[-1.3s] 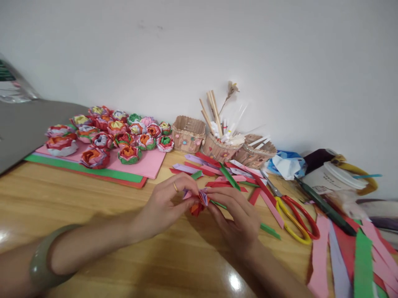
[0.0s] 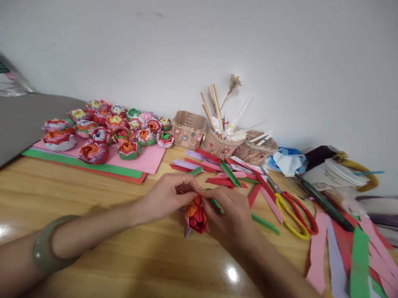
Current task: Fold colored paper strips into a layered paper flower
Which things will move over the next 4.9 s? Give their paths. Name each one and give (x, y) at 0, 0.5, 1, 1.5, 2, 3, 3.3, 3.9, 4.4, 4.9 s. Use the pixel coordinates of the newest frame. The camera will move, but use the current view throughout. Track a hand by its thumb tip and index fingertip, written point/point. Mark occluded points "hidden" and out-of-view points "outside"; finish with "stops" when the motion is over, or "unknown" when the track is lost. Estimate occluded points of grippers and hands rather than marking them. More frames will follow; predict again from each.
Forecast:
layered multicolored paper flower: (197, 215) (197, 209) (198, 207) (201, 192) (201, 195) (200, 197) (201, 197) (204, 191) (202, 202) (202, 206)
left hand: (197, 192)/(199, 196) (198, 192)/(195, 192) (197, 191)/(195, 188) (196, 182)/(197, 185) (194, 181)/(193, 187) (195, 186)/(198, 192) (195, 185)/(196, 192) (198, 177)/(190, 179) (198, 187)/(201, 186) (203, 193)/(202, 190)
right hand: (205, 198)/(200, 199) (201, 194)/(202, 195) (208, 194)/(205, 199) (211, 189)/(210, 198) (207, 190)/(212, 199) (202, 196)/(200, 192) (200, 195)/(199, 192) (220, 177)/(215, 181) (205, 189)/(205, 186) (204, 193)/(204, 191)

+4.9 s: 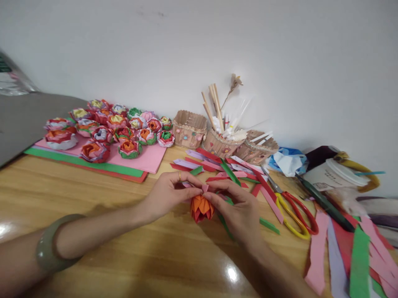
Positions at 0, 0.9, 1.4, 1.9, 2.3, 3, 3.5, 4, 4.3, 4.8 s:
layered multicolored paper flower: (202, 204) (203, 199) (195, 217) (198, 208) (199, 206) (198, 204) (195, 211) (196, 205) (197, 206) (199, 204)
left hand: (204, 192)/(203, 189) (198, 195)/(202, 198) (202, 205)/(200, 203) (205, 195)/(198, 191) (204, 196)/(198, 197) (199, 194)/(197, 198) (206, 194)/(200, 195) (201, 189)/(196, 188) (201, 194)/(196, 193) (200, 186)/(202, 186)
right hand: (204, 192)/(205, 190) (211, 204)/(205, 204) (202, 203)/(209, 204) (205, 195)/(208, 200) (208, 198)/(206, 204) (206, 199)/(205, 202) (207, 195)/(203, 196) (201, 192)/(200, 194) (200, 192)/(199, 195) (210, 193)/(204, 197)

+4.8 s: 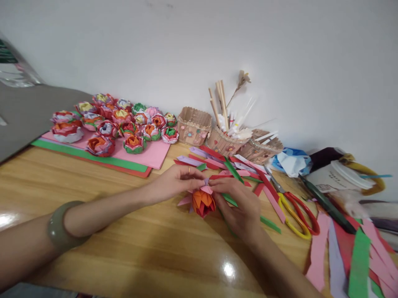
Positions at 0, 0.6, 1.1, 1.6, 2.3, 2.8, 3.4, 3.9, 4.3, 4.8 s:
layered multicolored paper flower: (203, 200) (203, 190) (201, 185) (204, 191) (202, 203) (203, 203) (202, 208) (201, 208) (201, 207) (201, 203)
left hand: (204, 183)/(207, 183) (200, 179)/(199, 184) (194, 170)/(193, 175) (205, 175)/(198, 180) (209, 190)/(204, 185) (210, 190)/(202, 187) (212, 197)/(202, 189) (208, 191)/(204, 188) (204, 190)/(201, 190) (203, 186)/(205, 187)
right hand: (214, 190)/(209, 193) (205, 188)/(206, 198) (204, 190)/(209, 199) (217, 180)/(212, 174) (211, 189)/(210, 188) (209, 189)/(210, 189) (209, 194)/(212, 196) (206, 192)/(209, 194) (210, 194)/(208, 196) (209, 189)/(206, 193)

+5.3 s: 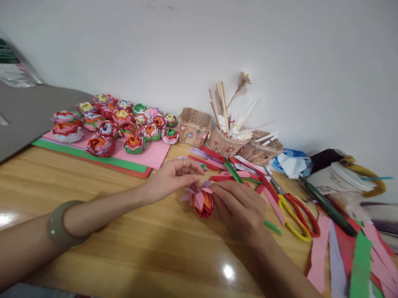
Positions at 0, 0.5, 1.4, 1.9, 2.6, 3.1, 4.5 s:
layered multicolored paper flower: (202, 200) (204, 185) (202, 188) (204, 191) (206, 202) (206, 196) (202, 206)
left hand: (200, 179)/(204, 178) (199, 178)/(201, 182) (193, 173)/(196, 178) (203, 172)/(197, 175) (207, 193)/(208, 186) (206, 191)/(205, 186) (204, 189)/(205, 189)
right hand: (215, 193)/(209, 190) (212, 187)/(212, 202) (207, 192)/(213, 208) (231, 178)/(225, 178) (214, 189)/(208, 183) (213, 190)/(209, 188) (213, 190)/(211, 193)

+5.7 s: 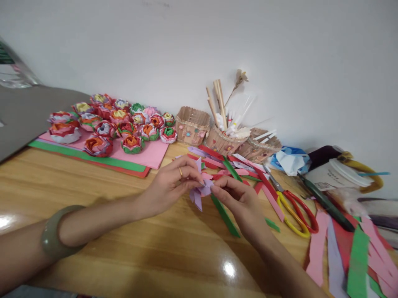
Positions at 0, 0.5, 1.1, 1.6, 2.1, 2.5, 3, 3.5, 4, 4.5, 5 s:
layered multicolored paper flower: (203, 187) (205, 188) (202, 189) (205, 194) (206, 193) (206, 196) (208, 195) (202, 203) (199, 202) (201, 193) (203, 205)
left hand: (201, 180)/(205, 185) (201, 179)/(199, 186) (201, 184)/(204, 190) (201, 188)/(203, 194) (204, 189)/(203, 195) (205, 190)/(204, 196) (206, 184)/(199, 190) (205, 180)/(201, 186) (205, 192)/(201, 183) (201, 186)/(200, 186) (207, 190)/(200, 188)
right hand: (210, 186)/(210, 195) (213, 184)/(216, 195) (209, 192)/(205, 190) (211, 196)/(208, 189) (213, 198)/(208, 194) (211, 200)/(208, 193) (217, 199)/(218, 196) (209, 186)/(206, 185) (207, 188)/(202, 183) (209, 189)/(201, 183) (210, 187)/(211, 192)

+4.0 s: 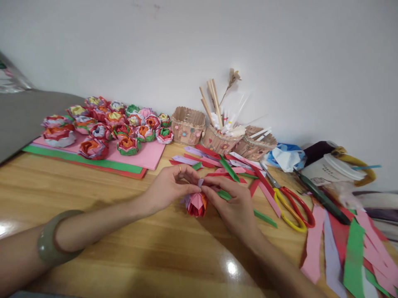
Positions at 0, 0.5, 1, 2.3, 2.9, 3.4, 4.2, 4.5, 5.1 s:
layered multicolored paper flower: (196, 201) (198, 192) (199, 204) (197, 203) (197, 199) (197, 185) (193, 182) (192, 178) (199, 200)
left hand: (202, 191)/(197, 182) (197, 185)/(197, 185) (204, 189)/(197, 187) (197, 191)/(196, 189) (197, 183)/(200, 180) (197, 180)/(194, 186) (189, 167)/(186, 173) (189, 163)/(182, 168) (204, 184)/(196, 180)
right hand: (203, 187)/(198, 182) (205, 188)/(197, 182) (206, 186)/(207, 191) (200, 189)/(201, 189) (209, 187)/(202, 191) (205, 181)/(205, 190) (200, 188)/(204, 199) (208, 187)/(213, 198) (203, 184)/(202, 185)

